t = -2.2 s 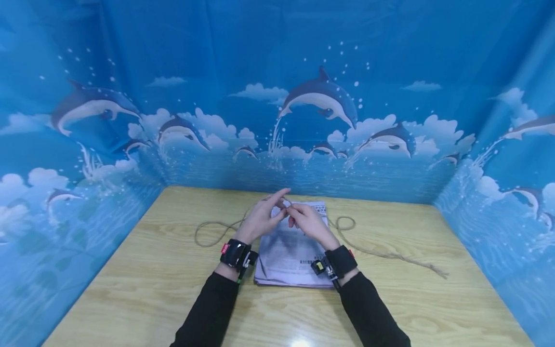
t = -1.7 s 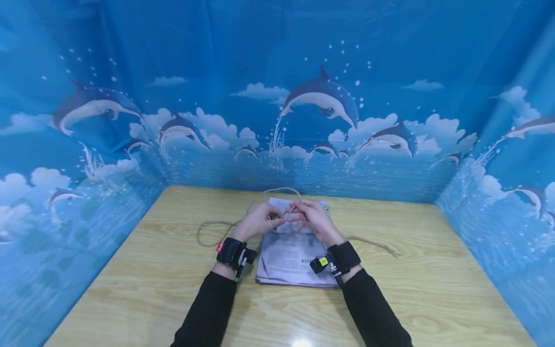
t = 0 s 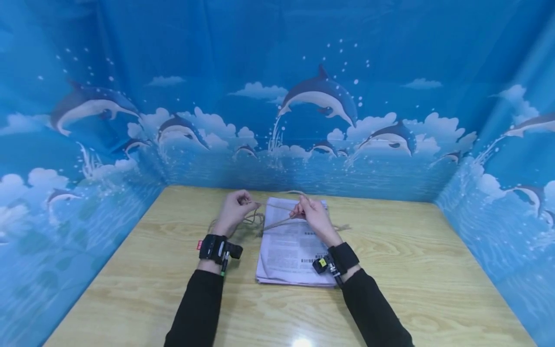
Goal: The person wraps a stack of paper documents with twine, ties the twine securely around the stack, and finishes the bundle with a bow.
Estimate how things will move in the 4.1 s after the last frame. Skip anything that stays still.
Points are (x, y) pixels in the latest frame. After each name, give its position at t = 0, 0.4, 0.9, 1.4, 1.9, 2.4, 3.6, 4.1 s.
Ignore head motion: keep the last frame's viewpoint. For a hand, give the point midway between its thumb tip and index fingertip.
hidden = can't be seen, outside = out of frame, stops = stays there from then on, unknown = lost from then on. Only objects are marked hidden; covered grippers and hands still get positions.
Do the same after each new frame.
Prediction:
left hand: (254, 205) (246, 229) (247, 234) (245, 195) (243, 194) (260, 230) (246, 206) (263, 209)

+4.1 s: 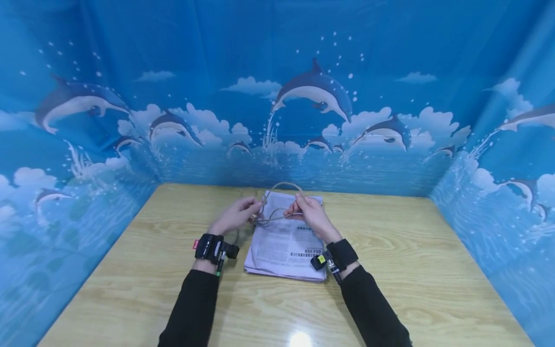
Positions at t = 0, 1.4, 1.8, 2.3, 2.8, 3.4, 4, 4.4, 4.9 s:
length of brown twine: (271, 215) (286, 211) (290, 216) (292, 219) (292, 219) (291, 223) (293, 226) stops
left hand: (258, 206) (271, 215) (265, 223) (263, 218) (262, 222) (263, 228) (262, 223) (250, 232) (266, 227)
right hand: (294, 203) (321, 190) (362, 172) (380, 190) (362, 194) (309, 225) (322, 222) (328, 228) (321, 226)

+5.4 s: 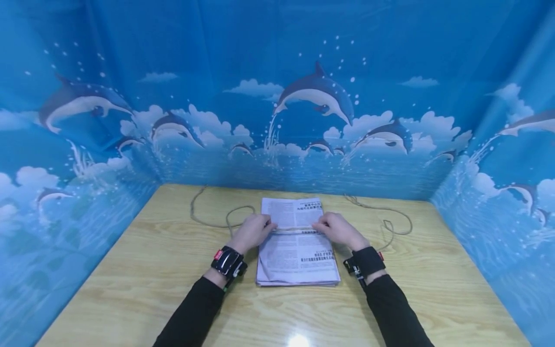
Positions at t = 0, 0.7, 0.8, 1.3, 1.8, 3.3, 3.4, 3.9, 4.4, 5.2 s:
left hand: (272, 229) (266, 229) (266, 229) (271, 245) (280, 277) (261, 226) (260, 225) (251, 231) stops
right hand: (318, 229) (318, 234) (318, 235) (312, 227) (308, 221) (330, 239) (330, 236) (332, 232) (334, 236) (333, 237)

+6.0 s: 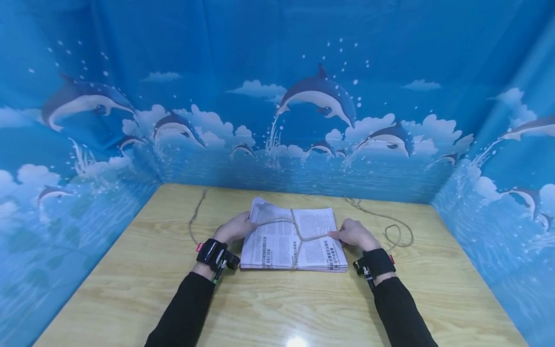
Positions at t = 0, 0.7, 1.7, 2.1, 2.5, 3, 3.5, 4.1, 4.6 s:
stack of folded newspapers: (293, 238) (292, 235) (303, 210) (297, 224) stops
length of brown twine: (298, 231) (299, 229) (303, 208) (296, 225) (301, 228) (294, 230) stops
left hand: (256, 220) (253, 217) (256, 208) (254, 217) (258, 223) (248, 216) (254, 228) (249, 238) (251, 225)
right hand: (333, 239) (332, 237) (345, 207) (339, 222) (338, 221) (332, 228) (336, 228) (337, 232) (340, 224)

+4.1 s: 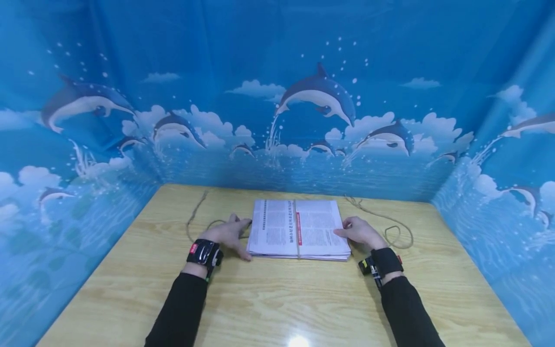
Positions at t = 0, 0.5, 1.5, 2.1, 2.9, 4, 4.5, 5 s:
left hand: (250, 238) (251, 225) (245, 222) (248, 222) (245, 223) (226, 209) (249, 193) (264, 189)
right hand: (337, 231) (340, 223) (342, 222) (338, 221) (339, 223) (356, 212) (353, 184) (382, 169)

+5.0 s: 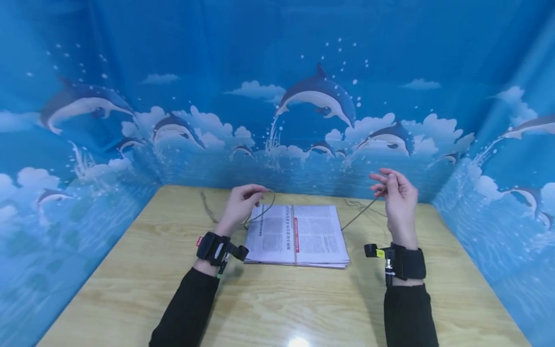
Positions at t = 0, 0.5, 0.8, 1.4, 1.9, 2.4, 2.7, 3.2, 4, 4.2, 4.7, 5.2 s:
length of brown twine: (295, 234) (295, 234) (294, 235) (342, 225) (343, 230) (345, 230) (348, 230) (342, 219) (337, 220) (337, 220) (332, 224) (313, 238)
left hand: (264, 190) (296, 166) (326, 142) (361, 166) (362, 199) (361, 216) (368, 221) (356, 200) (340, 181) (329, 171) (293, 153) (250, 160)
right hand: (383, 171) (413, 171) (419, 171) (417, 172) (419, 172) (425, 174) (421, 174) (393, 182) (371, 185) (365, 189) (345, 199) (336, 226)

